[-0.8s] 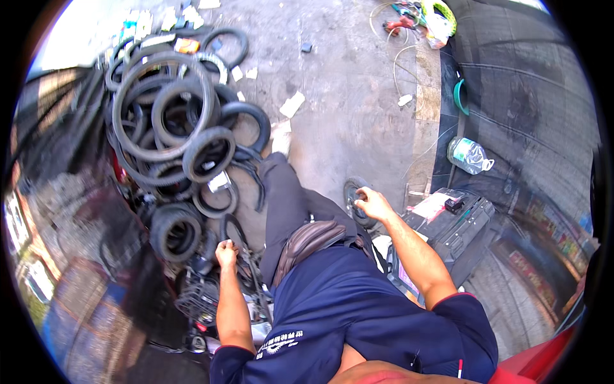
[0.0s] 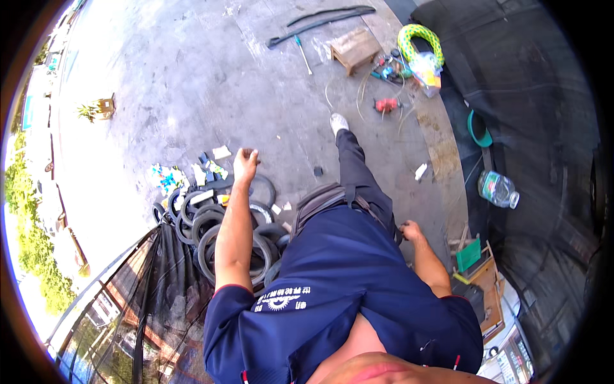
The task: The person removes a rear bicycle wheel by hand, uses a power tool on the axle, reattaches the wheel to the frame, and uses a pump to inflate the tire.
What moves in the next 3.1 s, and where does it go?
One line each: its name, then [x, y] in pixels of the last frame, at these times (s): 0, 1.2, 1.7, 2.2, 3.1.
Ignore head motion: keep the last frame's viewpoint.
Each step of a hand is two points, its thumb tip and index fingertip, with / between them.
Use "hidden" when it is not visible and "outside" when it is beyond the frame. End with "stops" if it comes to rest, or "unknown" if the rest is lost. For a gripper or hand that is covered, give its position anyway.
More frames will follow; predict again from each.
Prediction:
black rubber inner tube: [319, 22] [289, 19] outside outside outside
teal-handled screwdriver: [303, 54] [298, 53] [317, 74] [412, 84] [527, 48]
left hand: [253, 153]/[250, 157] [271, 47]/[270, 47] [251, 2]/[248, 4] outside unknown
right hand: [399, 223]/[400, 221] [295, 52]/[301, 50] [316, 55]/[320, 60] [408, 78]/[408, 82] unknown

